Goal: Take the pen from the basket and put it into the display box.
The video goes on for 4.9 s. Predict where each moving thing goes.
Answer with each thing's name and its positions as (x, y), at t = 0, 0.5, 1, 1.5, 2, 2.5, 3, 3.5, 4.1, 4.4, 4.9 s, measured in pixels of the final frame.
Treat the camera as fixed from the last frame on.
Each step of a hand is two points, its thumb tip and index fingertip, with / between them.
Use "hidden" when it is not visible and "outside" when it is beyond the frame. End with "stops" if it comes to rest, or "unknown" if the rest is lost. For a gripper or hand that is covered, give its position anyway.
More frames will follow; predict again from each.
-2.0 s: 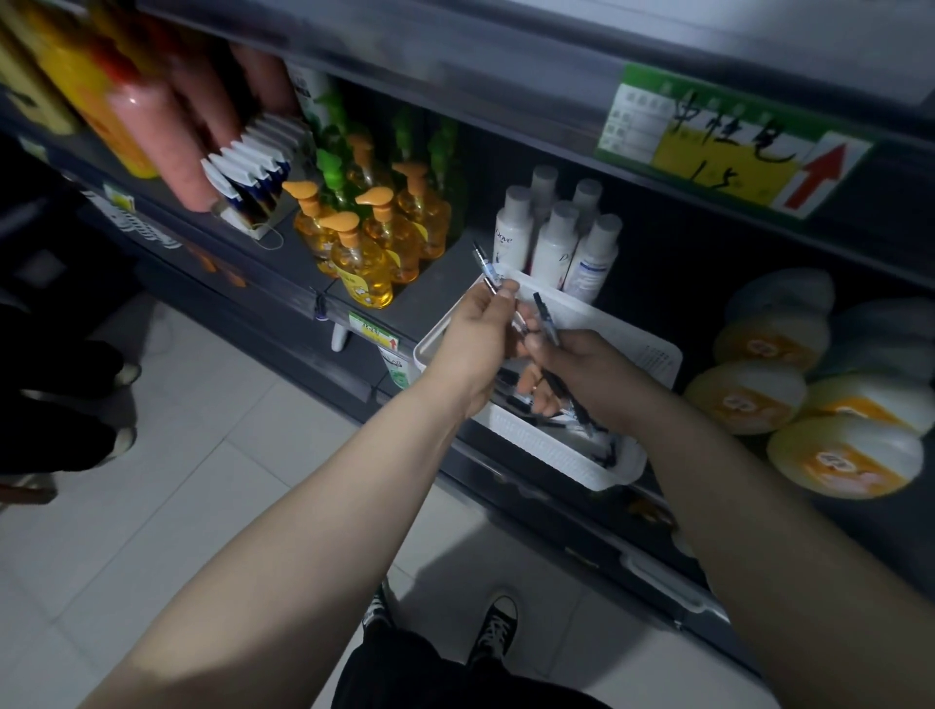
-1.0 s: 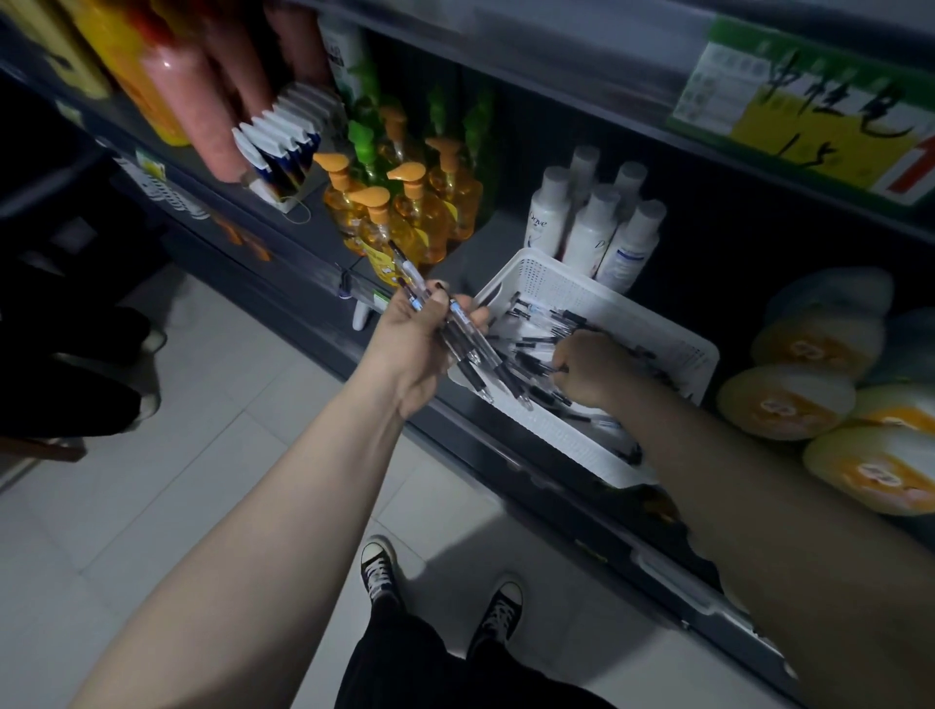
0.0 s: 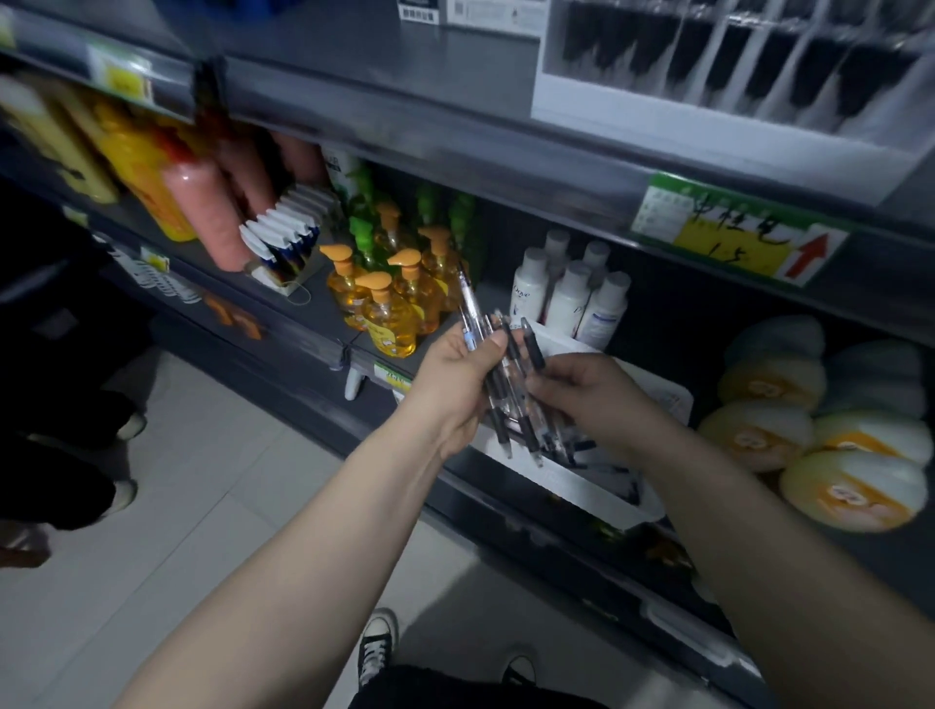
bunch of black gel pens: (491, 371) (394, 299) (326, 300) (344, 334) (312, 272) (304, 338) (293, 205) outside outside outside outside
black gel pen: (544, 387) (449, 311) (416, 323) (457, 273) (397, 294) (372, 286) (364, 158) outside outside outside outside
left hand: (504, 334)/(511, 328) (407, 270)/(416, 263) (355, 276)/(363, 274) (372, 315)/(390, 310) (351, 254)/(341, 256) (350, 307)/(364, 332) (348, 154)/(387, 165) outside outside outside outside
right hand: (523, 381)/(518, 392) (447, 324)/(433, 319) (403, 354)/(398, 363) (440, 256)/(421, 272) (403, 307)/(404, 299) (391, 243)/(398, 244) (383, 66)/(399, 22) unknown

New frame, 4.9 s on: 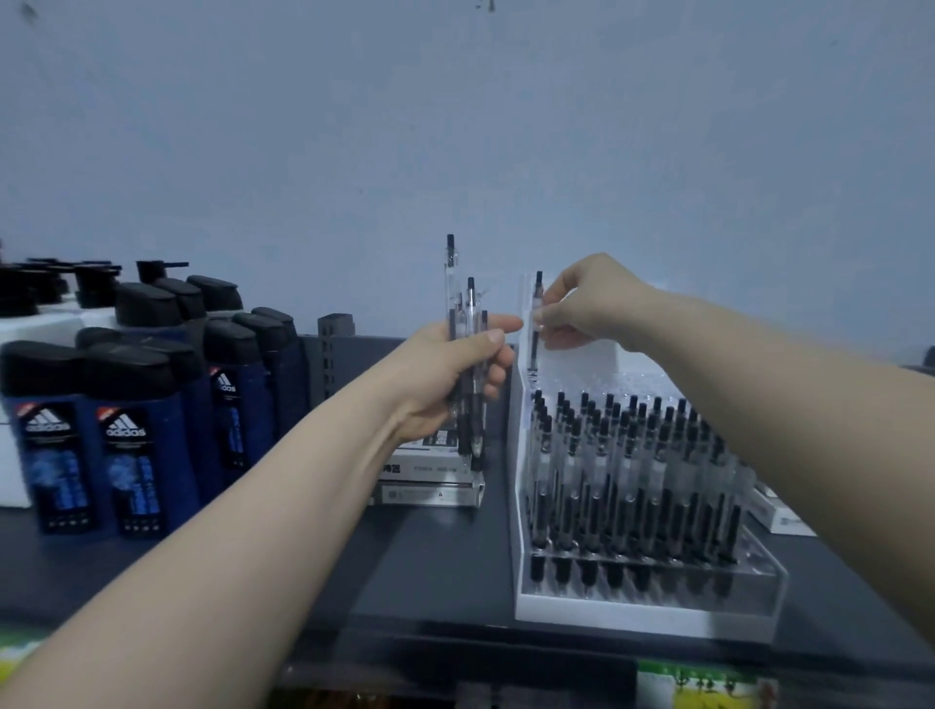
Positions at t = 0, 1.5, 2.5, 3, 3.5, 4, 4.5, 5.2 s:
bunch of black gel pens: (466, 363) (480, 327) (466, 339) (466, 327) (460, 333) (461, 341) (493, 336) hidden
black gel pen: hidden (521, 303) (534, 327) (534, 327) (534, 327) hidden hidden hidden
black gel pen: hidden hidden hidden (507, 301) (550, 295) (537, 330) hidden hidden
left hand: (503, 336)/(523, 326) (517, 301)/(535, 310) (503, 316)/(523, 324) (514, 303)/(534, 315) (496, 306)/(515, 311) (498, 316)/(518, 327) (543, 333)/(548, 337) (487, 307)/(510, 318)
right hand: (534, 321)/(544, 316) (534, 265)/(537, 250) (536, 283)/(549, 267) (512, 254)/(521, 246) (551, 260)/(566, 248) (530, 317)/(544, 307) (501, 283)/(505, 290) (566, 243)/(569, 238)

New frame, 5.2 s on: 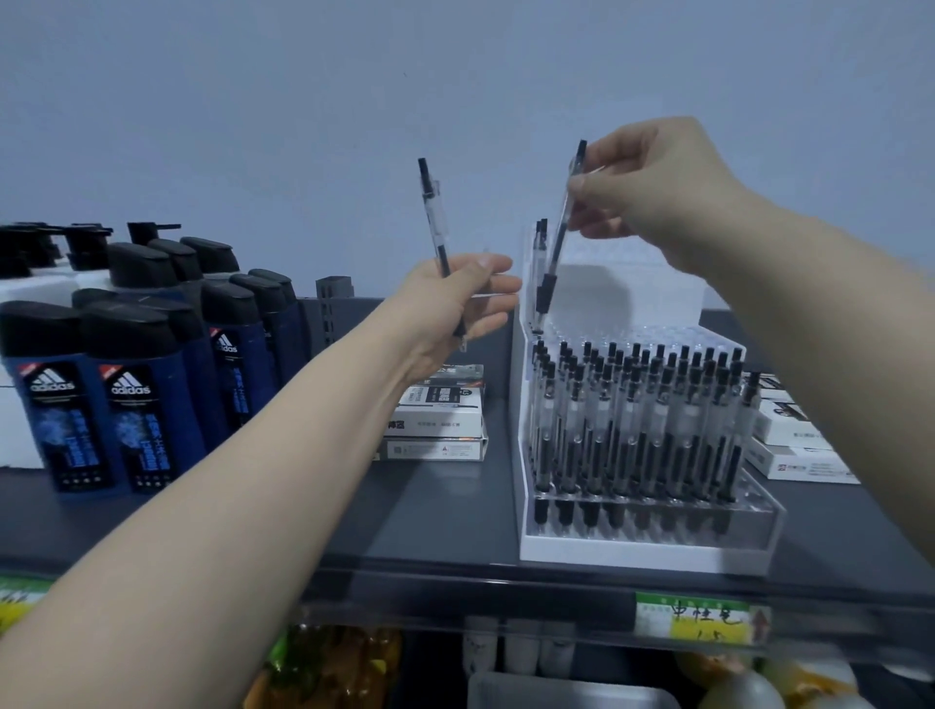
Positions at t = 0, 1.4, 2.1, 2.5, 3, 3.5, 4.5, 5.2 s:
black gel pen: (441, 254) (578, 237) (558, 278) (557, 279) (557, 279) hidden hidden hidden
left hand: (488, 257)/(512, 267) (511, 304)/(516, 295) (514, 335)/(520, 320) (501, 292)/(509, 265) (550, 455)/(542, 381) outside outside outside
right hand: (569, 186)/(573, 180) (584, 202)/(591, 199) (558, 266)/(564, 272) (591, 222)/(592, 200) (708, 444)/(695, 355) outside outside outside

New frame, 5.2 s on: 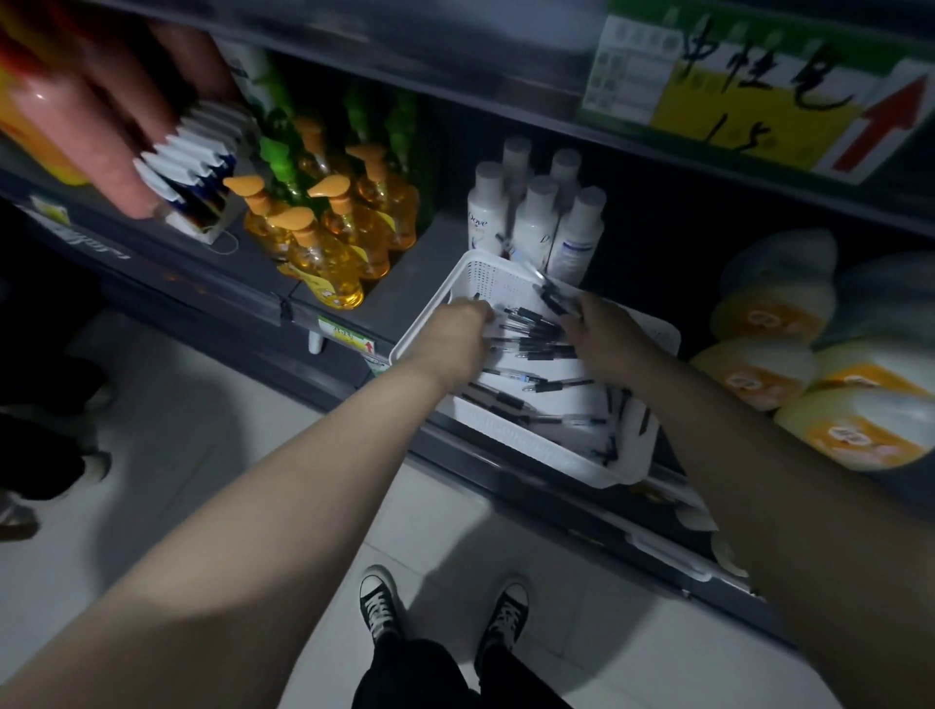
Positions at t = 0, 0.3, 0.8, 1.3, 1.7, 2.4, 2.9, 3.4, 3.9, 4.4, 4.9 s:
bunch of black gel pens: hidden hidden (538, 319) (476, 345) (394, 362) (324, 388) (295, 423) (253, 357) (253, 405) (211, 423) (170, 312)
bunch of black gel pens: (549, 289) (595, 310) (619, 314) (575, 352) (493, 329) (433, 333) (417, 321) (417, 393) (378, 350) (349, 310) (333, 365)
left hand: (483, 333)/(484, 312) (506, 343)/(501, 340) (518, 319)/(513, 303) (498, 345)/(526, 361) (422, 369)/(444, 402) (352, 394)/(376, 429) (308, 441)/(335, 452) (264, 335)/(291, 334) (267, 388)/(279, 411) (243, 415)/(268, 418) (184, 269)/(203, 281)
right hand: (561, 311)/(567, 314) (588, 327)/(591, 350) (618, 324)/(600, 331) (566, 329)/(532, 345) (455, 319)/(456, 345) (383, 323)/(400, 354) (368, 330)/(366, 341) (371, 377)/(358, 372) (329, 346)/(320, 349) (315, 305)/(284, 320) (303, 365)/(282, 386)

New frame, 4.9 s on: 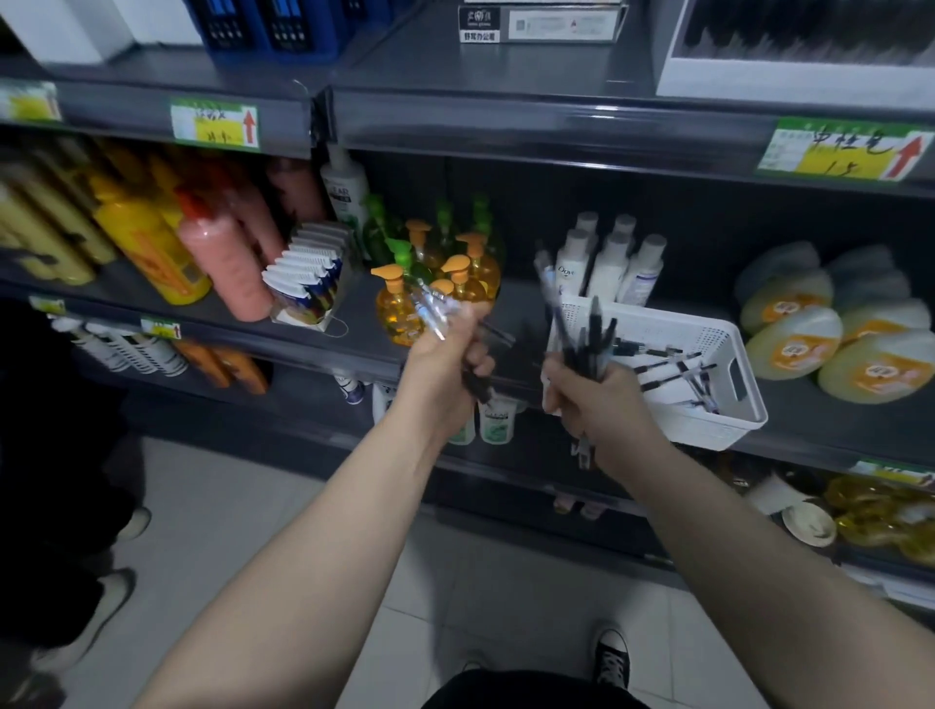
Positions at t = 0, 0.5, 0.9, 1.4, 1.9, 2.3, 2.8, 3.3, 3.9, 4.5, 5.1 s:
bunch of black gel pens: (454, 338) (476, 314) (473, 324) (490, 320) (441, 322) (423, 330) (501, 392) (487, 307) (581, 11) outside outside
bunch of black gel pens: (581, 351) (563, 372) (577, 383) (567, 374) (523, 335) (546, 326) hidden hidden hidden hidden hidden
black gel pen: hidden hidden hidden hidden (605, 360) (653, 329) (584, 334) (565, 282) outside outside outside
left hand: (465, 306)/(483, 311) (513, 299)/(508, 314) (500, 296)/(497, 311) (538, 323)/(523, 326) (474, 297)/(466, 302) (457, 309)/(464, 310) (533, 386)/(546, 397) (526, 289)/(527, 287) outside outside outside
right hand: (548, 360)/(547, 373) (525, 381)/(516, 388) (527, 367)/(536, 396) (512, 378)/(518, 390) (552, 349)/(541, 340) (595, 323)/(592, 324) (537, 355)/(541, 349) (558, 245)/(536, 235) outside outside outside

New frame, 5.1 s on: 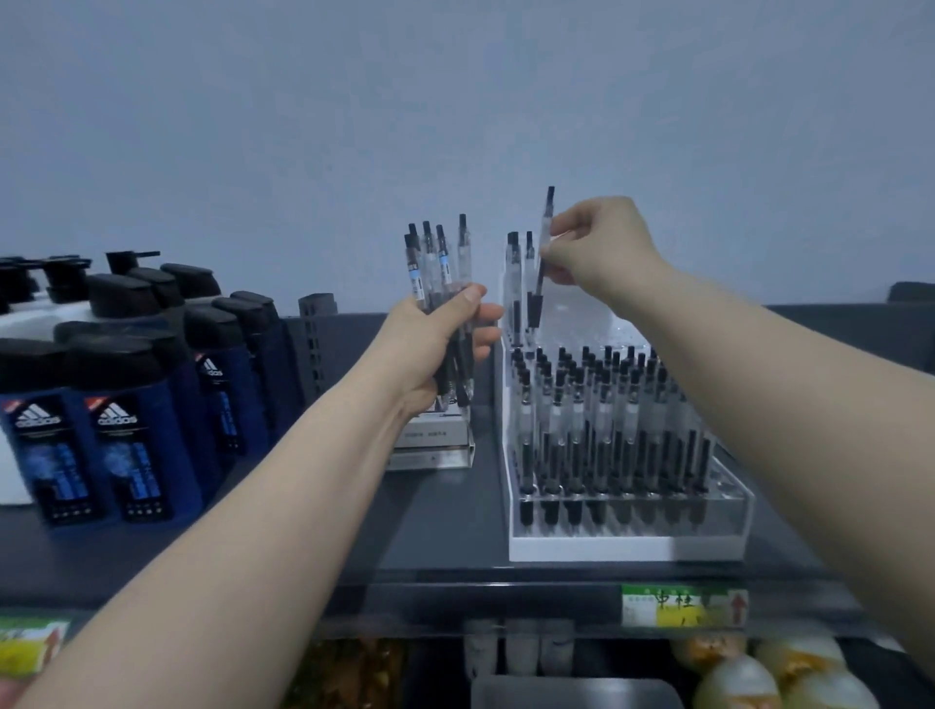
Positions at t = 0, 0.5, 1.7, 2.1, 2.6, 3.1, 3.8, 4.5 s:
bunch of black gel pens: (444, 314) (453, 323) (458, 317) (465, 318) (464, 307) (449, 315) (466, 316) (460, 301)
black gel pen: (541, 265) (531, 291) (529, 283) (529, 283) hidden hidden hidden hidden
black gel pen: hidden hidden hidden hidden (505, 278) (562, 252) (539, 290) hidden
left hand: (478, 288)/(485, 292) (489, 295)/(496, 300) (497, 289)/(507, 296) (503, 291)/(517, 300) (505, 275)/(520, 288) (488, 288)/(499, 295) (505, 294)/(518, 297) (513, 283)/(518, 282)
right hand: (548, 252)/(548, 239) (539, 298)/(538, 289) (536, 260)/(546, 266) (539, 225)/(544, 225) (510, 239)/(518, 228) (569, 217)/(579, 199) (538, 229)/(539, 216) (521, 213)/(528, 219)

